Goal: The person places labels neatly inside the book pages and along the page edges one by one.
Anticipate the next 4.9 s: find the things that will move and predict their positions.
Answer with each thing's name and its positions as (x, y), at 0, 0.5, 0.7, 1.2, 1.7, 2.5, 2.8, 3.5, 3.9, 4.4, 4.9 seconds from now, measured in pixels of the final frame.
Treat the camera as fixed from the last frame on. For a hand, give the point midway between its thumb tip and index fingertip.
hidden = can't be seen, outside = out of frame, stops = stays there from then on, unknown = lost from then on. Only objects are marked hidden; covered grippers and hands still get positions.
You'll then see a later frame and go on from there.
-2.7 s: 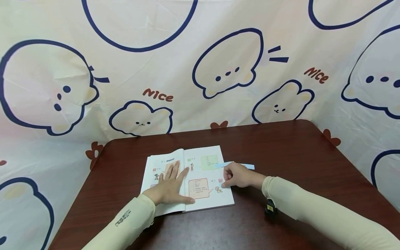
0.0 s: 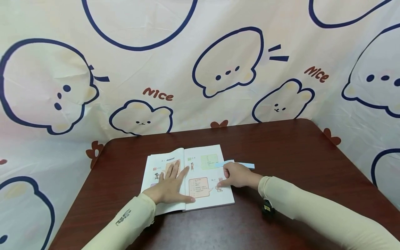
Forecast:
right hand: (219, 182) (222, 182) (220, 181) (222, 180) (224, 181) (227, 181) (229, 181) (232, 176) (235, 172) (239, 171) (241, 171)

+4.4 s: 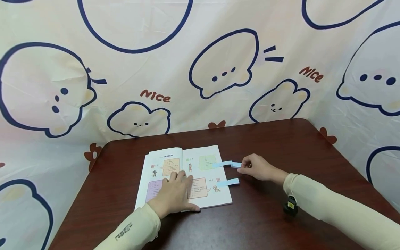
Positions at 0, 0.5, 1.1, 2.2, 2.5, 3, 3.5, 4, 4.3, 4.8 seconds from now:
light blue sticky label: (228, 182) (228, 182) (228, 181) (196, 151) (192, 139) (150, 166) (142, 182) (134, 198) stops
left hand: (192, 194) (192, 194) (192, 193) (188, 176) (181, 173) (182, 178) (181, 185) (179, 183) (182, 175) (180, 174)

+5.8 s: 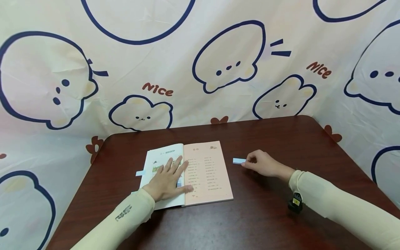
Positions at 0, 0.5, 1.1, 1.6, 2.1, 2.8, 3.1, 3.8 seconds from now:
right hand: (241, 166) (243, 162) (247, 160) (248, 163) (248, 165) (242, 164) stops

